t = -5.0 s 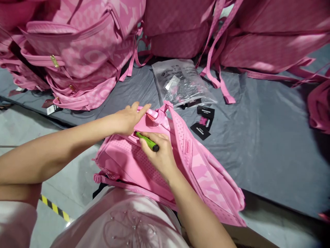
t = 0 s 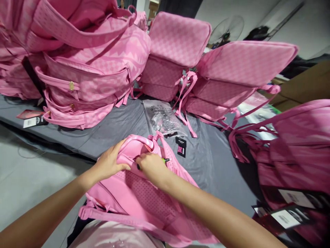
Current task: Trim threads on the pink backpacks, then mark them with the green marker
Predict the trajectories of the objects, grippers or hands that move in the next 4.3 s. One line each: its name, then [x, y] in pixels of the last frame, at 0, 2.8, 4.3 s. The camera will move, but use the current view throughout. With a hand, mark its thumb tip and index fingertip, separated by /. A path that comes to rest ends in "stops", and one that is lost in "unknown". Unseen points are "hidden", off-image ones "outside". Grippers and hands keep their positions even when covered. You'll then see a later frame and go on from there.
pink backpack: [144, 193] outside outside
green marker: [165, 161] [242, 197] [191, 161]
right hand: [140, 164]/[139, 166] [234, 189]/[226, 181] [179, 154]/[178, 150]

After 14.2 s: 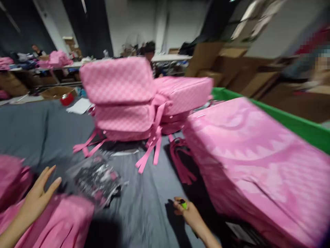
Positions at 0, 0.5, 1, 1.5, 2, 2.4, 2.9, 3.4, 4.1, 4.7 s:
pink backpack: [54, 224] outside outside outside outside outside outside outside outside outside
green marker: [183, 204] [140, 233] [126, 193] [157, 184] [160, 233] outside outside outside outside outside
clear plastic bag of tags: [96, 179] [96, 179] [96, 179] [126, 179] [157, 192] [158, 183] stops
left hand: [63, 174]/[58, 164] outside outside unknown
right hand: [176, 198]/[175, 196] [132, 231]/[132, 219] [123, 194]/[129, 185] [153, 187]/[155, 184] [165, 240]/[158, 219] outside outside outside outside outside

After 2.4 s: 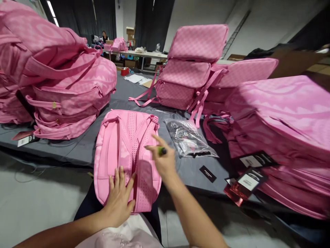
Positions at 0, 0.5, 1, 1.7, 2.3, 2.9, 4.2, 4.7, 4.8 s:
pink backpack: [127, 158] [128, 165] [122, 161] [125, 166] [120, 162] [134, 154] [126, 151] [127, 142] [129, 143]
green marker: [162, 151] [176, 181] [159, 171] [155, 175] [153, 176] [160, 167] [137, 121] [159, 132] [162, 133]
left hand: [128, 197]/[132, 173] [123, 192]/[125, 181] [141, 180]/[147, 170] [151, 142]/[146, 137] [147, 153]/[148, 147] [148, 147]/[146, 142] [136, 116]/[130, 119] [153, 146]/[148, 143] [154, 147]/[148, 145]
right hand: [147, 146]/[149, 137] [171, 180]/[172, 172] [158, 175]/[157, 166] [155, 179]/[153, 166] [152, 180]/[151, 168] [160, 158]/[157, 154] [142, 121]/[142, 123] [132, 123]/[129, 120] [130, 124]/[126, 122]

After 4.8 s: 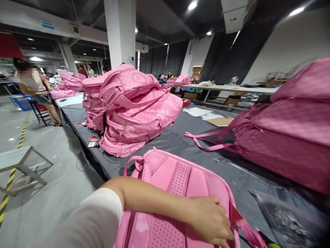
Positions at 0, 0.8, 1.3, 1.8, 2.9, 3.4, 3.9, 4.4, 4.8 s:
pink backpack: [177, 200] [174, 216] [175, 206] [179, 204] [186, 215] [183, 231] outside outside outside
green marker: [273, 245] outside outside outside outside hidden outside outside outside
left hand: outside/[217, 234] [216, 237]/[208, 230] [217, 241]/[207, 231] [218, 242]/[207, 231] [206, 225]/[204, 225] unknown
right hand: [189, 178]/[183, 170] outside outside outside [225, 236]/[218, 247] outside outside outside outside

